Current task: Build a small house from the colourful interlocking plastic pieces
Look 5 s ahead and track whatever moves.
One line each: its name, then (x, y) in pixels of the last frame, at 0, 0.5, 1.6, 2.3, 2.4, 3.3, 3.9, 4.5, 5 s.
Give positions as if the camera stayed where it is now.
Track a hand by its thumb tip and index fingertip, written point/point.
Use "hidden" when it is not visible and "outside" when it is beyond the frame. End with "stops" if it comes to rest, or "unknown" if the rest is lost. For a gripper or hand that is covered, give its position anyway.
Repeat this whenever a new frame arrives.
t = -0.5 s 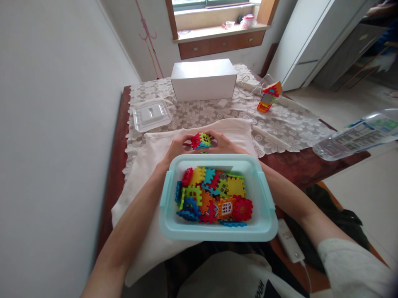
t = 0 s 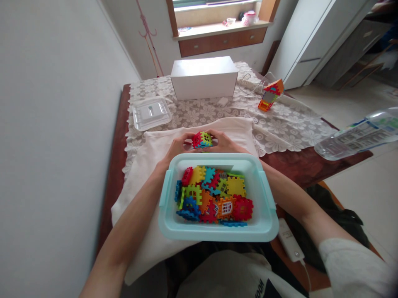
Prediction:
small multicoloured block house with red panels: (202, 141) (202, 141) (202, 141) (203, 139) (202, 139) (203, 137) (198, 131) (198, 130) (201, 132)
left hand: (203, 150)/(198, 138) (206, 147)/(199, 137) (203, 150)/(199, 139) (202, 150)/(196, 134) (202, 148)/(195, 134) (200, 144)/(191, 130) (196, 141)/(188, 125) (195, 142)/(189, 125) (199, 146)/(191, 129)
right hand: (199, 152)/(199, 139) (200, 152)/(197, 139) (198, 152)/(195, 139) (203, 148)/(200, 134) (203, 148)/(199, 128) (206, 132)/(206, 127) (207, 138)/(204, 124) stops

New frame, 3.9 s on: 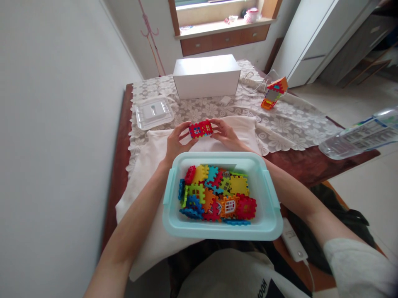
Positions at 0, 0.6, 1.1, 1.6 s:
left hand: (199, 140)/(190, 124) (198, 140)/(192, 123) (202, 145)/(194, 128) (203, 148)/(197, 131)

